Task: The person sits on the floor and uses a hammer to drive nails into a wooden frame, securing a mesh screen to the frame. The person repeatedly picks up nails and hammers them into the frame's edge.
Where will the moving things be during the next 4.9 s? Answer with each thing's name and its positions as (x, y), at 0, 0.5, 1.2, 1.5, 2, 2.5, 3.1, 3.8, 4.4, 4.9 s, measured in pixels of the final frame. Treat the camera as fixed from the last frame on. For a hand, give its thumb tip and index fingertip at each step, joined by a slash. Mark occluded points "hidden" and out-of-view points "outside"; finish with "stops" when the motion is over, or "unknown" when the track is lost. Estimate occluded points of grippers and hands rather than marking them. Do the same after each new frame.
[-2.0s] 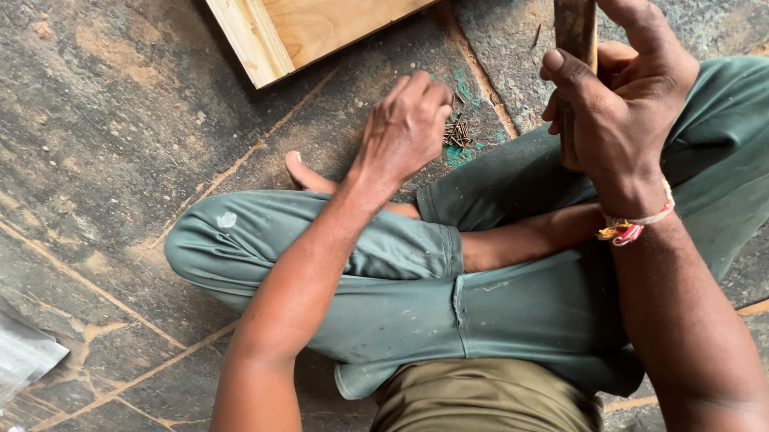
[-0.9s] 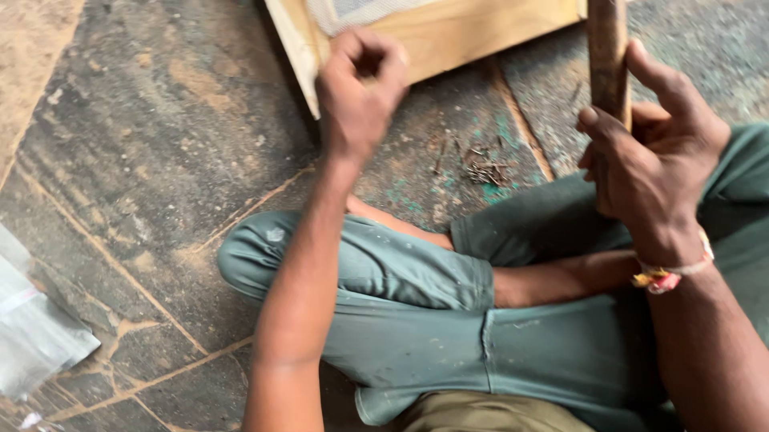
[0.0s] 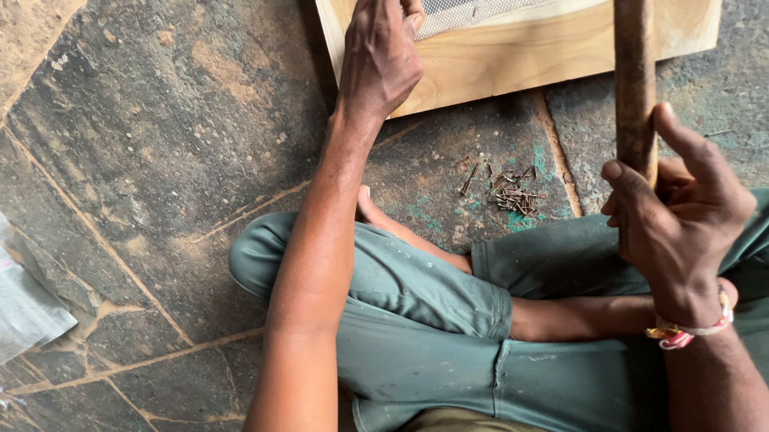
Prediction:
hammer with wooden handle: (636, 82) (501, 62) (448, 57) (478, 53) (456, 45) (480, 51) (460, 69) (464, 59) (455, 69) (521, 156)
small metal nail: (400, 19) (394, 20) (386, 24) hidden hidden hidden hidden hidden hidden hidden
left hand: (410, 15)/(412, 6) (415, 15)/(398, 0) (406, 25)/outside (362, 20)/(330, 2) (340, 13)/(294, 2) (345, 14)/(282, 10) (351, 16)/(305, 4) (340, 23)/(308, 13) (339, 26)/(305, 14) (329, 24)/(304, 9)
right hand: (612, 169)/(657, 110) (535, 146)/(547, 97) (504, 127)/(500, 81) (521, 136)/(527, 90) (504, 127)/(511, 79) (512, 125)/(517, 80) (509, 143)/(515, 84) (507, 139)/(516, 79) (516, 137)/(500, 99) (548, 236)/(570, 180)

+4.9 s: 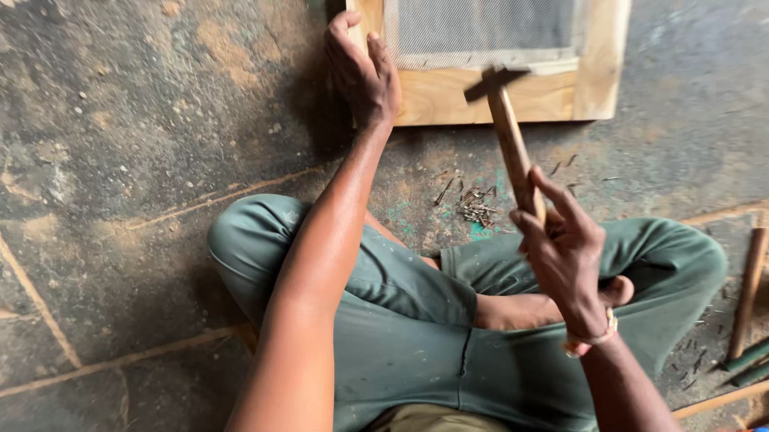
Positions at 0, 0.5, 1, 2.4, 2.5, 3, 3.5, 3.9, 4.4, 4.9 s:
hammer with wooden handle: (512, 146) (521, 272) (521, 272) (641, 298) (642, 300) (647, 301) (651, 303) (660, 246) (614, 175) (571, 151)
small metal nail: hidden hidden hidden hidden hidden (477, 247) (482, 223) (487, 199) hidden hidden
left hand: (373, 32)/(353, 16) (339, 51)/(323, 46) (345, 58)/(332, 73) (464, 239)/(474, 240) (465, 243)/(474, 244) (469, 240)/(467, 243) (466, 242)/(474, 237) (477, 203)/(485, 191) (414, 68)/(414, 66) (413, 70)/(406, 67)
right hand: (519, 214)/(536, 173) outside outside (629, 245)/(619, 259) (629, 242)/(617, 258) (625, 240)/(617, 255) (626, 241)/(617, 256) (619, 226)/(624, 226) (572, 203)/(582, 197) (541, 192)/(555, 178)

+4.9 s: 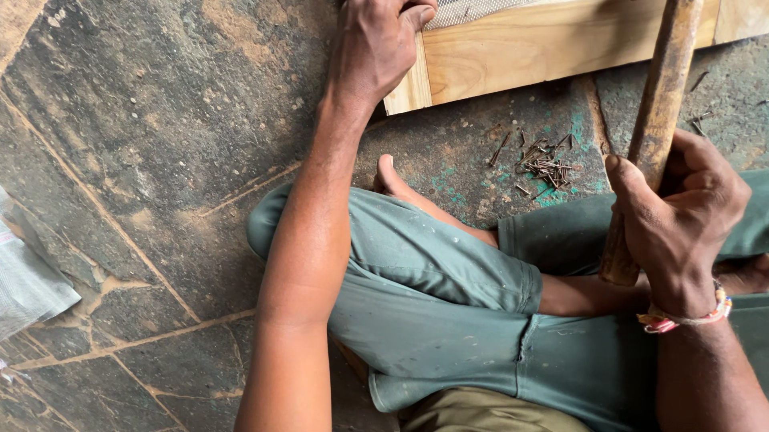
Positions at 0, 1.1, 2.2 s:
hammer with wooden handle: (661, 108) (577, 99) (523, 74)
right hand: (621, 156)/(646, 133) (557, 172)/(597, 145) (533, 161)/(566, 112)

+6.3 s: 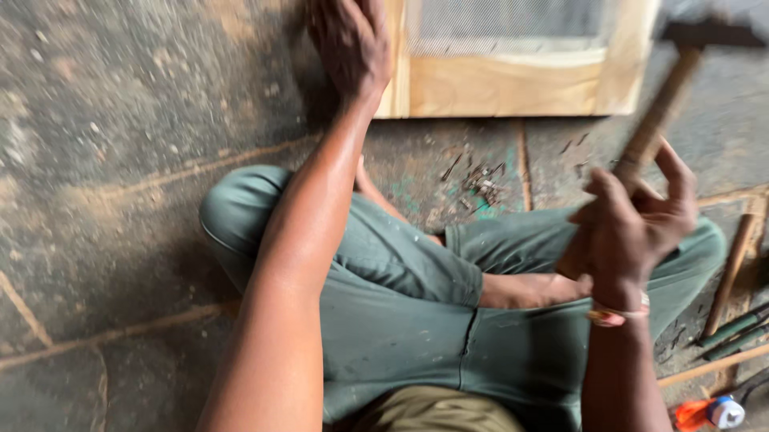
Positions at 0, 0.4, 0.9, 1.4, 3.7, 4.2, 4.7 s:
hammer with wooden handle: (649, 130) (683, 168) (689, 160) (689, 160) hidden hidden (663, 164)
wooden frame with mesh screen: (505, 50) outside outside (715, 13) outside stops
left hand: outside outside outside outside (513, 180)/(512, 169) (518, 175)/(518, 170) (601, 76)/(599, 75)
right hand: (601, 176)/(644, 148) (661, 170)/(665, 163) (563, 169)/(566, 155) (589, 255)/(586, 246) unknown

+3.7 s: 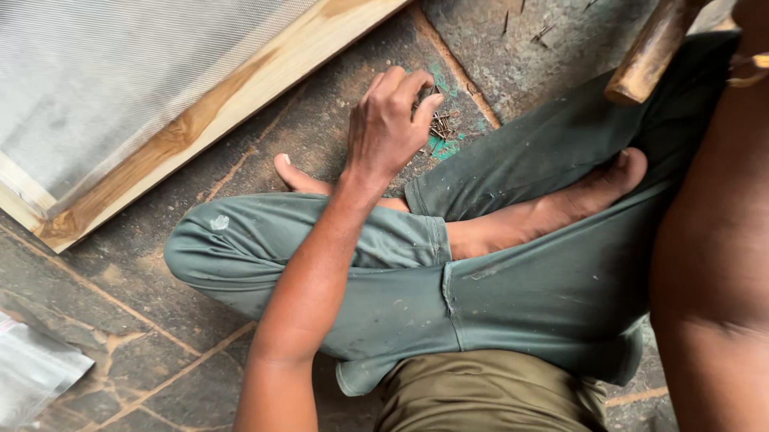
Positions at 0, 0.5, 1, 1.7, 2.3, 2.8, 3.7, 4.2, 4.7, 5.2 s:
left hand: (435, 98)/(427, 86) (438, 89)/(433, 84) outside outside outside outside outside outside outside outside

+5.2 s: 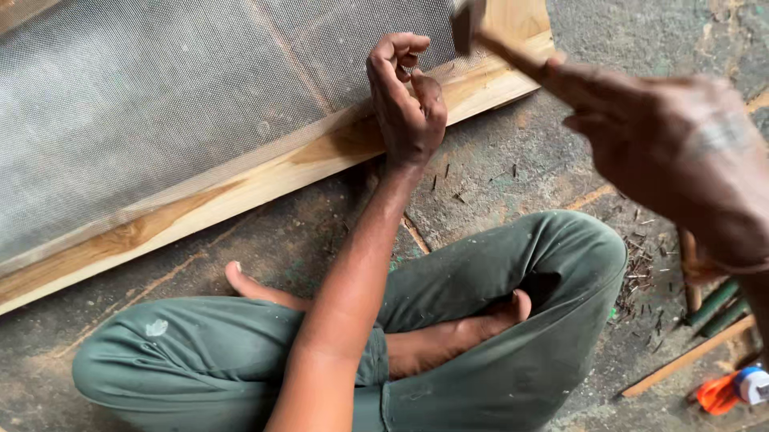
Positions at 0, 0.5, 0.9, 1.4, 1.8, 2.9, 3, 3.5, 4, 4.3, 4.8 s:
hammer with wooden handle: (523, 62) (502, 48) (509, 23) (525, 67) (523, 92) hidden hidden hidden hidden (524, 151) (522, 142)
small metal nail: hidden hidden hidden hidden hidden hidden hidden hidden (363, 248) (347, 123) (362, 110)
left hand: (413, 68)/(412, 37) (413, 78)/(404, 36) (412, 78)/(405, 39) (412, 79)/(406, 41) (414, 82)/(409, 40) (361, 256)/(363, 254) (360, 257)/(363, 254) (384, 275)/(375, 269) (360, 249)/(359, 242) (347, 125)/(343, 126) (359, 110)/(353, 109)
right hand: (586, 115)/(562, 76) (563, 68)/(538, 35) (571, 70)/(532, 41) (579, 132)/(567, 89) (571, 142)/(560, 103) unknown

